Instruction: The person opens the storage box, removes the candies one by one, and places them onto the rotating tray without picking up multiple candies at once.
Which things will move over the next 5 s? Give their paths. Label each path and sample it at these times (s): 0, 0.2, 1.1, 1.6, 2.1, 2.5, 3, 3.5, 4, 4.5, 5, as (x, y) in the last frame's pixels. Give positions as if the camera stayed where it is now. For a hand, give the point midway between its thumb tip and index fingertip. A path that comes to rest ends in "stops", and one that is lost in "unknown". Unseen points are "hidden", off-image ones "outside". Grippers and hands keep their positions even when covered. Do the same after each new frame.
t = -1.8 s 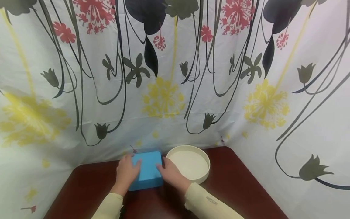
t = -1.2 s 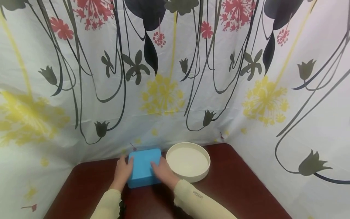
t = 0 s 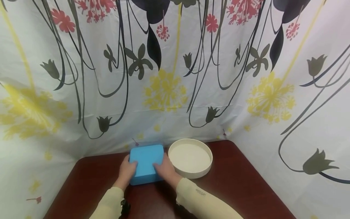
blue square storage box: (147, 168) (148, 171) (153, 186) (156, 191) (157, 194) stops
blue square lid: (147, 161) (148, 162) (153, 178) (155, 183) (156, 186) stops
left hand: (135, 158) (135, 160) (139, 174) (141, 179) (142, 182) (141, 183) (141, 183) (139, 180) (138, 174) stops
right hand: (163, 158) (164, 160) (170, 174) (173, 179) (174, 182) unknown

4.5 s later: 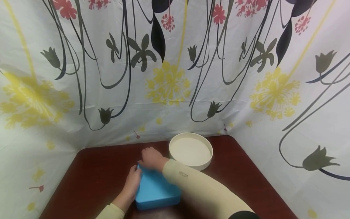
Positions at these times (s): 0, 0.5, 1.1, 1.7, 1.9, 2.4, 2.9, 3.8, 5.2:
right hand: (145, 159) (142, 162) (142, 162) (141, 161) (141, 161) (141, 161) (142, 163) (142, 162) (158, 153)

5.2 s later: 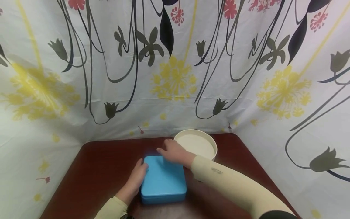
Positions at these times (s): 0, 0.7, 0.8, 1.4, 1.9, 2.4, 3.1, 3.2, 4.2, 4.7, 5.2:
blue square lid: (164, 175) (164, 175) (164, 175) (164, 175) (164, 175) (164, 175) (165, 173) (165, 173) (151, 169) (134, 170) (119, 170)
left hand: (146, 161) (147, 161) (146, 160) (145, 166) (147, 169) (147, 170) (148, 169) (148, 169) (135, 164) (118, 163) (101, 162)
right hand: (163, 149) (186, 158) (187, 159) (188, 170) (186, 171) (185, 172) (186, 171) (186, 170) (174, 167) (157, 166) (143, 166)

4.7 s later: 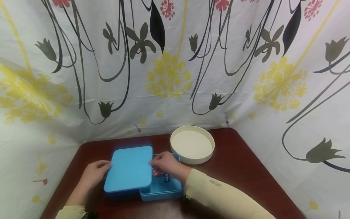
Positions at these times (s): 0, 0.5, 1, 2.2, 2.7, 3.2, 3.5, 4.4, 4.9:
blue square lid: (130, 168) (115, 169) (108, 170) (110, 179) stops
left hand: (114, 163) (97, 162) (90, 162) (97, 175) (97, 177) (101, 168) (127, 154) (154, 153) (159, 155)
right hand: (153, 164) (138, 165) (132, 165) (121, 176) (122, 179) (127, 172) (142, 161) (167, 169) (167, 176)

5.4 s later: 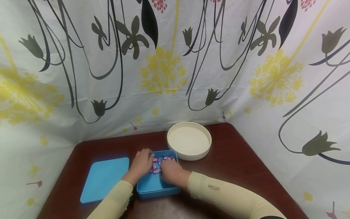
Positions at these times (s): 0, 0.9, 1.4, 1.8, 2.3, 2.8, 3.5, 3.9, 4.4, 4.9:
blue and white wrapped candy: hidden hidden hidden hidden hidden hidden (174, 142) (180, 134) (182, 129) (183, 129)
right hand: (165, 172) (165, 171) (165, 171) (166, 172) (166, 171) (166, 168) (178, 145) (184, 137) (186, 131) (187, 131)

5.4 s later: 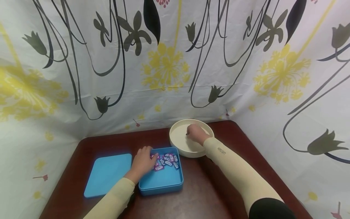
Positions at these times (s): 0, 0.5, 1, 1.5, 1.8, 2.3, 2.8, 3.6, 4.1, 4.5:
right hand: (191, 136) (193, 139) (192, 140) (190, 137) (189, 137) (178, 141) (167, 150) (167, 159) (167, 162) (167, 163)

